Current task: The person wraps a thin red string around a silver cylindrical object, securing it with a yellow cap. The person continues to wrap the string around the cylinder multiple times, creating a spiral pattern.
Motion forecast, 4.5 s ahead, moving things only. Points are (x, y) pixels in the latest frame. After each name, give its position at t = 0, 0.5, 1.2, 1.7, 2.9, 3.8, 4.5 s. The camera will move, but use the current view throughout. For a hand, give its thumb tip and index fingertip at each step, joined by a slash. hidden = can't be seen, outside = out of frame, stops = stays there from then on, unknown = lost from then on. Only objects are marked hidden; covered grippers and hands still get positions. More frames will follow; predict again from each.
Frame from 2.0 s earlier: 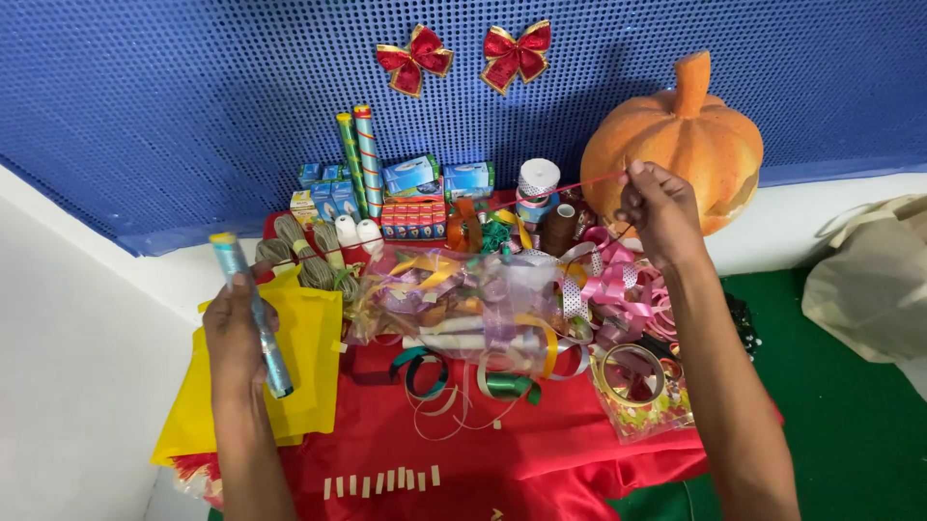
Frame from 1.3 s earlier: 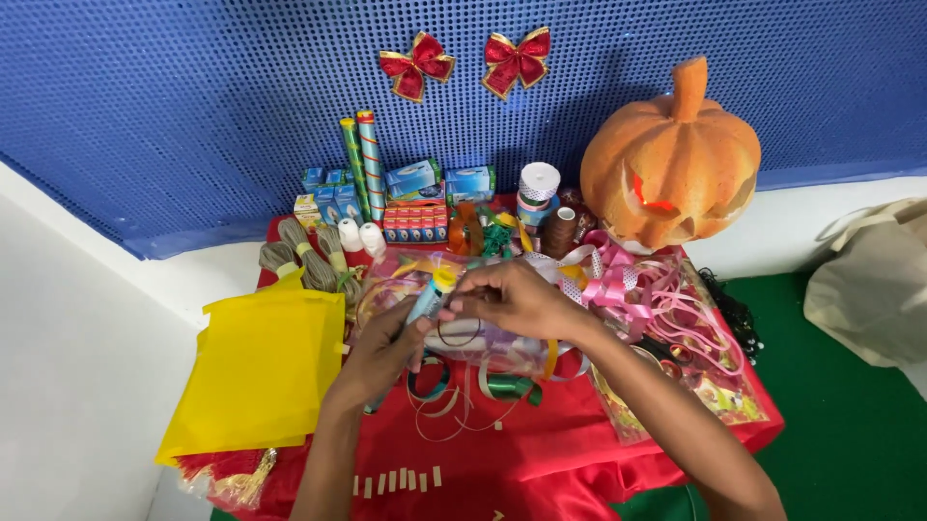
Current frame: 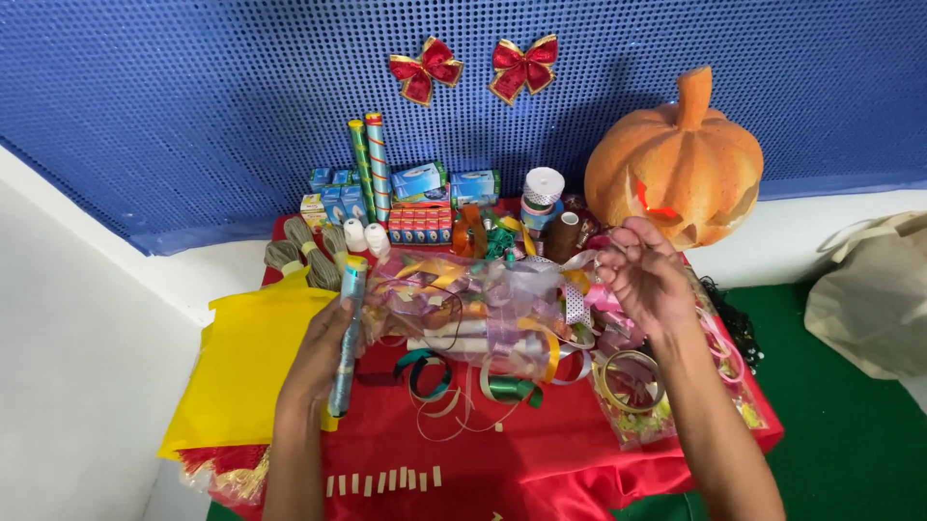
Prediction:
silver-blue cylinder with yellow cap: (348, 337) (390, 380) (437, 444) (436, 446) (413, 463) (406, 465) (405, 470)
thin red string: (452, 311) (471, 332) (468, 334) (467, 338) (452, 328) stops
left hand: (348, 297)/(376, 302) (402, 346)/(401, 311) (451, 388)/(477, 394) (460, 406)/(476, 405) (478, 422)/(469, 425) (480, 434)/(460, 421) (490, 443)/(468, 441)
right hand: (630, 256)/(625, 225) (553, 326)/(539, 320) (478, 392)/(476, 381) (480, 403)/(480, 387) (473, 432)/(478, 422) (498, 414)/(481, 400) (488, 423)/(481, 424)

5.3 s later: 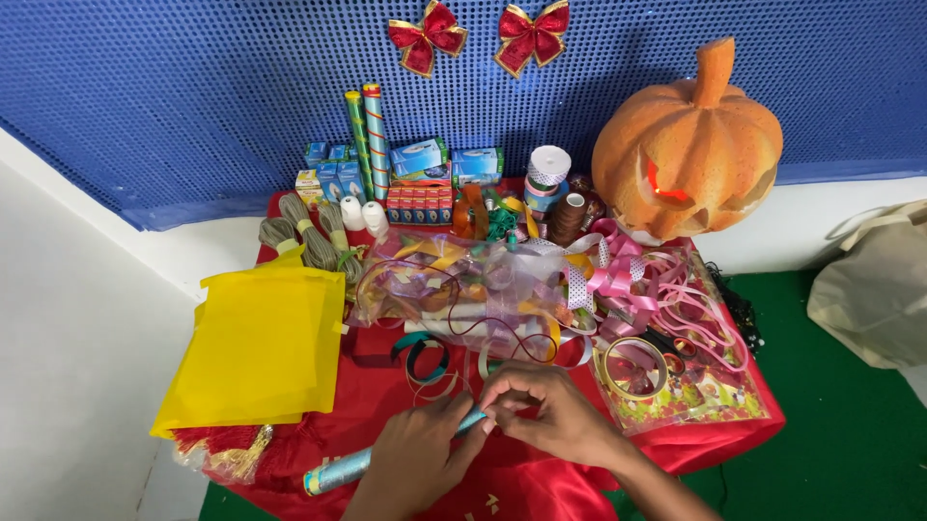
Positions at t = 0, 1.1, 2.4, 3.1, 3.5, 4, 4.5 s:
silver-blue cylinder with yellow cap: (400, 449) (242, 322) (380, 410) (387, 423) (384, 421) (391, 409) (388, 396)
thin red string: (456, 318) (408, 268) (477, 415) (494, 403) (493, 403) (497, 406) (524, 429)
left hand: (487, 423)/(469, 422) (216, 233)/(257, 246) (460, 377)/(441, 383) (485, 403)/(462, 389) (483, 403)/(464, 388) (481, 395)/(462, 378) (474, 379)/(456, 357)
right hand: (489, 411)/(478, 411) (561, 299)/(550, 309) (496, 400)/(487, 379) (482, 392)/(487, 396) (481, 387)/(485, 396) (490, 378)/(490, 390) (460, 485)/(452, 476)

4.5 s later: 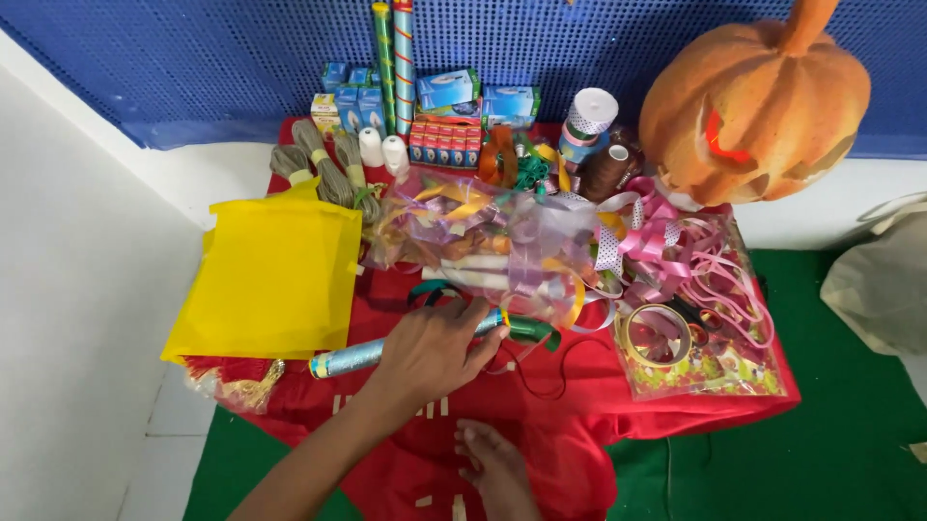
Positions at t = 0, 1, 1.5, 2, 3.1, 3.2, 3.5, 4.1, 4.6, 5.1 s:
silver-blue cylinder with yellow cap: (408, 343) (399, 346) (415, 380) (417, 386) (424, 389) (425, 389) (432, 385) stops
thin red string: (547, 388) (545, 386) (522, 392) (523, 407) hidden hidden hidden hidden hidden (575, 359)
small piece of beige tape: hidden (482, 429) (520, 370) hidden hidden hidden hidden hidden hidden hidden
left hand: (499, 333)/(481, 308) (490, 344)/(473, 321) (517, 408)/(500, 389) (519, 424)/(490, 410) (523, 432)/(491, 416) (525, 429)/(486, 418) (532, 428)/(484, 417) (536, 418)/(488, 413) (529, 403)/(506, 383) (526, 394)/(509, 371)
right hand: (468, 431)/(459, 421) (481, 431)/(484, 439) (539, 407)/(537, 402) (537, 416)/(542, 418) (527, 413)/(547, 416) (529, 412)/(553, 415) (527, 406)/(562, 412) (535, 401)/(551, 408) (530, 395)/(540, 384) (540, 388)/(526, 368)

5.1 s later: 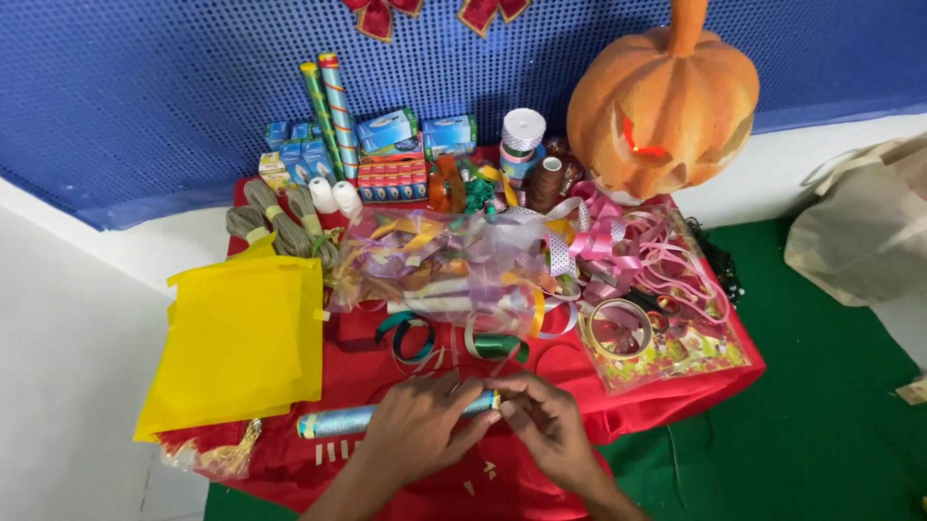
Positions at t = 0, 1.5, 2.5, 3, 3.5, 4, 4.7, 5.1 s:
thin red string: (533, 369) (381, 395) stops
right hand: (502, 403)/(486, 386) (499, 398)/(487, 380) (501, 383)/(495, 385) (496, 399)/(487, 382) (492, 397)/(482, 376) (495, 385)/(486, 380) (491, 379)/(482, 374) (495, 389)/(478, 368)

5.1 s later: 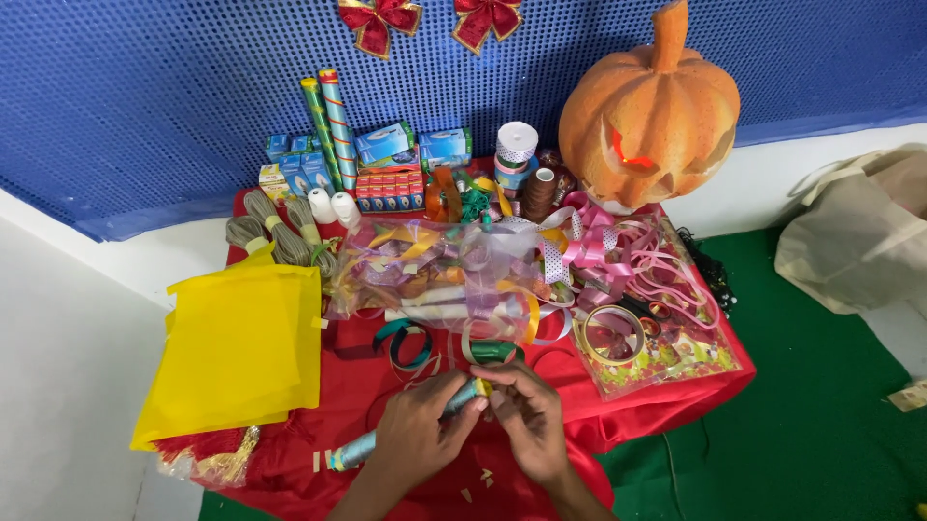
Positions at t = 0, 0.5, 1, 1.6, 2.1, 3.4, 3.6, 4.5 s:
thin red string: (380, 398) (379, 399) (378, 401) (377, 402) (475, 405) (503, 406) (500, 404) (485, 378)
left hand: (480, 402)/(468, 396) (481, 405)/(466, 396) (475, 396)/(462, 401) (471, 394)/(470, 403) (469, 399)/(467, 413) (485, 404)/(474, 382) (484, 401)/(468, 380) (462, 377)/(450, 376)
right hand: (492, 391)/(476, 371) (485, 388)/(476, 374) (483, 389)/(475, 375) (478, 402)/(472, 372) (485, 405)/(474, 384) (471, 371)/(489, 377) (475, 365)/(489, 377) (489, 392)/(483, 395)

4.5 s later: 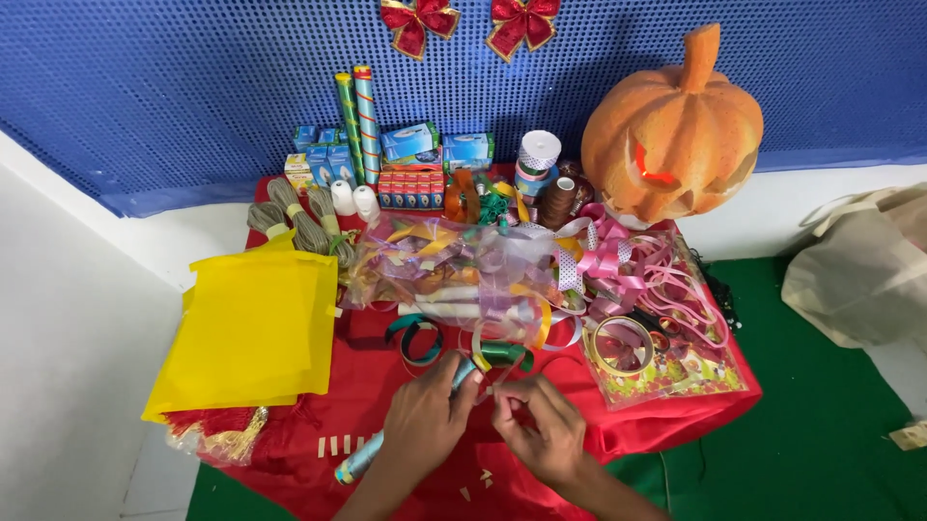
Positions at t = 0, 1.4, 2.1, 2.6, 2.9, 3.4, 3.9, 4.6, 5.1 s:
silver-blue cylinder with yellow cap: (411, 420) (459, 420) (457, 431) (421, 445) (425, 434) (453, 435) (453, 438) (455, 436) (458, 418)
thin red string: (500, 379) (488, 388) (489, 407) (492, 409) (481, 378) (474, 390) (474, 394) (471, 396) (476, 376)
left hand: (476, 377)/(463, 375) (480, 376)/(477, 408) (483, 398)/(507, 397) (492, 398)/(487, 385) (477, 385)/(474, 395) (468, 385)/(478, 408) (461, 381)/(486, 412) (459, 395)/(473, 402) (466, 417)/(462, 414)
right hand: (505, 392)/(499, 394) (496, 390)/(503, 396) (496, 385)/(490, 388) (532, 380)/(493, 375) (491, 391)/(491, 383) (489, 398)/(492, 396) (488, 398)/(491, 387) (482, 403)/(469, 374) (486, 382)/(477, 367)

